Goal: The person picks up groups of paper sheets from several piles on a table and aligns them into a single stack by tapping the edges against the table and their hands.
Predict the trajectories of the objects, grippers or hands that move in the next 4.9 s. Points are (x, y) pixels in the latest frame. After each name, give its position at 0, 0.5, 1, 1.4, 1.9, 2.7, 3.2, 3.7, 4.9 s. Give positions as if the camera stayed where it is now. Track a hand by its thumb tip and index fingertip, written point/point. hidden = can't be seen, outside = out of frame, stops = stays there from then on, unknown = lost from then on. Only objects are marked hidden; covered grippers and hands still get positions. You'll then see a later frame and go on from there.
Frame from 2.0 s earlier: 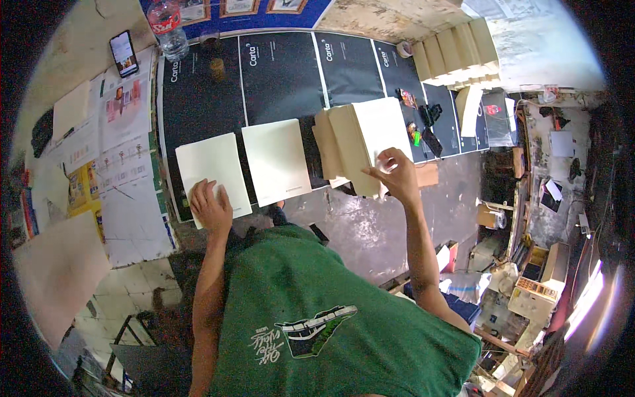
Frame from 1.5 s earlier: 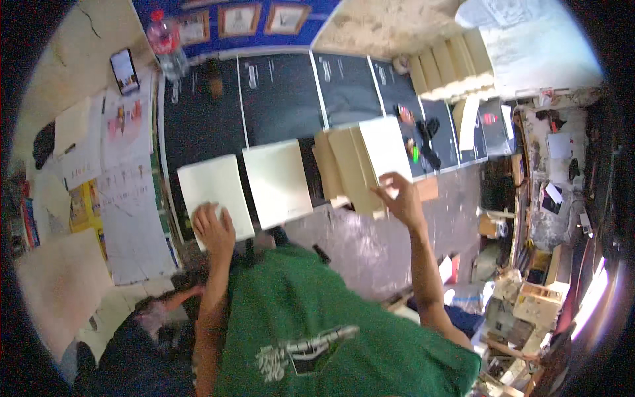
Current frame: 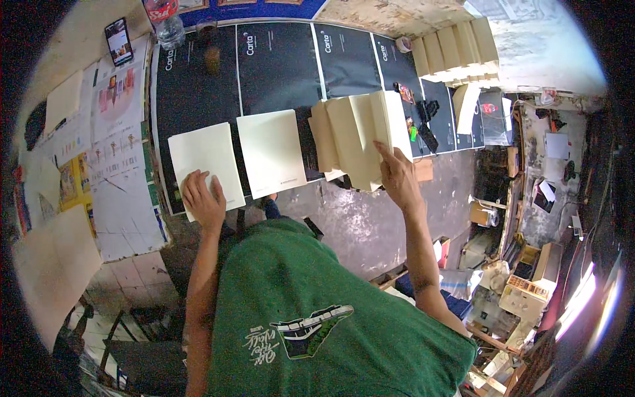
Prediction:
bundle of cream paper sheets: (382, 127) (381, 127) (381, 127) (349, 102) (262, 136) (268, 137) (222, 159) (226, 188) (137, 243)
left hand: (215, 179)/(206, 173) (214, 179)/(206, 173) (215, 179)/(207, 173) (214, 178)/(206, 172) (202, 178)/(179, 174) (195, 175)/(194, 169) (210, 189)/(196, 171) (218, 195)/(199, 186) (136, 235)/(129, 228)
right hand: (378, 161)/(380, 144) (367, 160)/(378, 146) (379, 158)/(386, 134) (349, 164)/(344, 145) (254, 175)/(265, 161) (270, 169)/(278, 136) (252, 170)/(249, 146) (250, 179)/(247, 165) (349, 152)/(367, 141)

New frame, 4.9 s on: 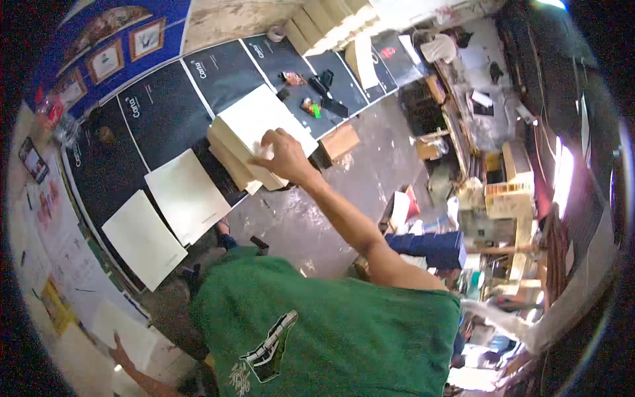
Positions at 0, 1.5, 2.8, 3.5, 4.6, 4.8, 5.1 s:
bundle of cream paper sheets: (264, 121) (265, 127) (209, 147) (174, 184) (161, 239) (157, 232) (106, 301)
left hand: (120, 325)/(111, 322) (110, 331)/(105, 331) (125, 253)/(100, 254) (134, 245)/(133, 249) (156, 253)/(136, 250) (155, 248)/(137, 247) (109, 310)/(99, 303)
right hand: (252, 165)/(266, 147) (269, 160)/(269, 142) (204, 188)/(202, 177) (183, 213)/(183, 204) (173, 233)/(168, 221) (171, 230)/(164, 211) (236, 183)/(231, 157)

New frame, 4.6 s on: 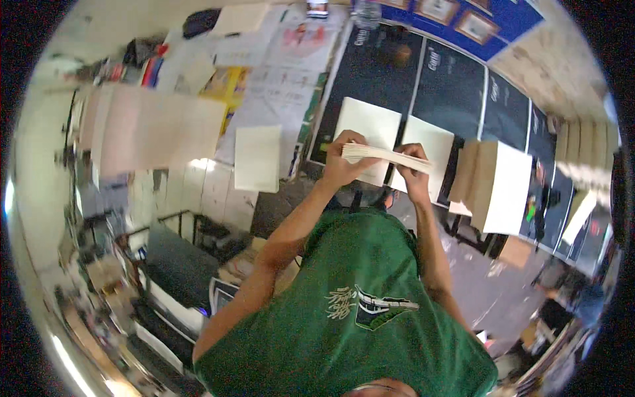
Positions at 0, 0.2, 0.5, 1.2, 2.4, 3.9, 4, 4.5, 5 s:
bundle of cream paper sheets: (387, 157) (389, 151) (295, 135) (260, 152) stops
bundle of cream paper sheets: hidden hidden hidden (510, 184) (510, 180) (523, 189) (532, 169) (423, 144) (416, 143)
left hand: (373, 159)/(363, 140) (377, 157)/(364, 140) (288, 140)/(283, 128) (343, 141)/(341, 133) (362, 151)/(363, 144) (366, 149)/(365, 140) (388, 155)/(388, 144) (362, 146)/(334, 125) (358, 134)/(352, 132)
right hand: (397, 165)/(403, 155) (396, 161)/(405, 146) (476, 191)/(488, 173) (489, 201)/(506, 205) (492, 198)/(504, 198) (525, 210)/(530, 185) (513, 201)/(516, 175) (399, 165)/(416, 158) (407, 167)/(418, 149)

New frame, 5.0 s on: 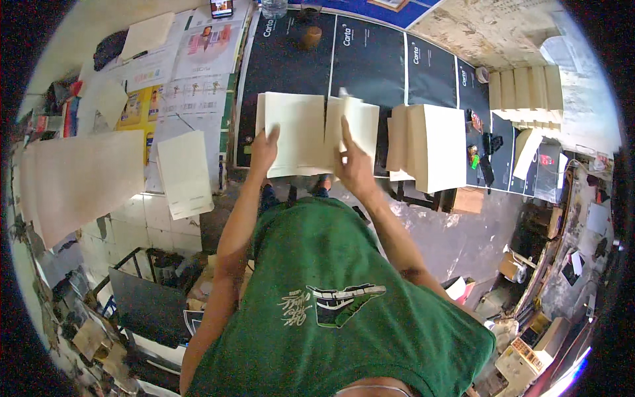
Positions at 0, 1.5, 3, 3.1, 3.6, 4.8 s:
bundle of cream paper sheets: (340, 124) (183, 170) stops
bundle of cream paper sheets: hidden (447, 142) (439, 138) (440, 138) (414, 111) (315, 134)
left hand: (279, 128)/(274, 127) (163, 148)/(147, 145) (300, 126)/(297, 119) (300, 127)/(297, 119) (301, 126)/(296, 119) (293, 131)/(281, 121)
right hand: (336, 150)/(344, 129) (432, 164)/(440, 161) (429, 159)/(440, 147) (431, 160)/(441, 147) (393, 145)/(395, 134) (330, 144)/(355, 117)

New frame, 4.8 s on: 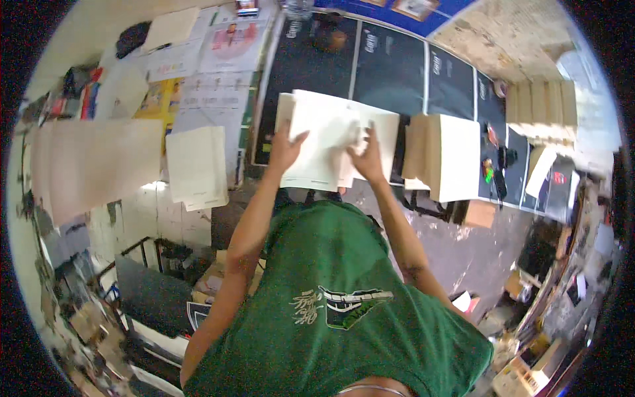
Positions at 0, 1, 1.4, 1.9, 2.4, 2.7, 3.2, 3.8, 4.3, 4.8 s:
bundle of cream paper sheets: (332, 137) (195, 164) stops
bundle of cream paper sheets: hidden hidden (458, 150) (459, 149) (453, 144) (453, 144) (454, 145) (464, 152) (369, 123) (383, 124)
left hand: (310, 134)/(299, 123) (179, 153)/(165, 145) (193, 132)/(184, 129) (300, 137)/(296, 128) (301, 138)/(297, 129) (302, 138)/(297, 129) (302, 138)/(297, 130) (303, 138)/(299, 130) (304, 135)/(293, 123) (295, 135)/(279, 131)
right hand: (347, 148)/(372, 123) (426, 167)/(426, 156) (442, 171)/(461, 168) (445, 171)/(456, 166) (440, 170)/(452, 164) (443, 173)/(452, 163) (440, 171)/(453, 159) (452, 177)/(465, 150) (344, 142)/(360, 138) (369, 146)/(373, 143)

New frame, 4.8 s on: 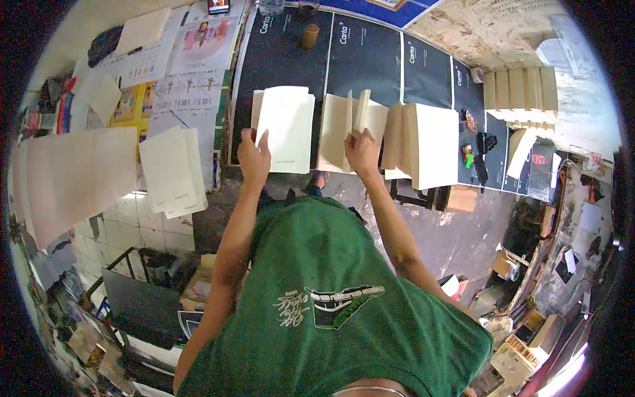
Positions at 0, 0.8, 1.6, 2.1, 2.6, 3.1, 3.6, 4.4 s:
bundle of cream paper sheets: (359, 114) (308, 137) (176, 170) stops
left hand: (269, 132)/(253, 129) (284, 145)/(271, 133) (158, 138)/(144, 134) (294, 127)/(291, 128) (296, 128)/(292, 128) (296, 129)/(293, 130) (296, 129)/(293, 129) (298, 127)/(291, 125)
right hand: (346, 138)/(350, 134) (318, 139)/(318, 129) (423, 157)/(432, 156) (421, 154)/(430, 148) (423, 156)/(431, 145) (417, 154)/(430, 144) (421, 155)/(430, 143) (436, 159)/(439, 137)

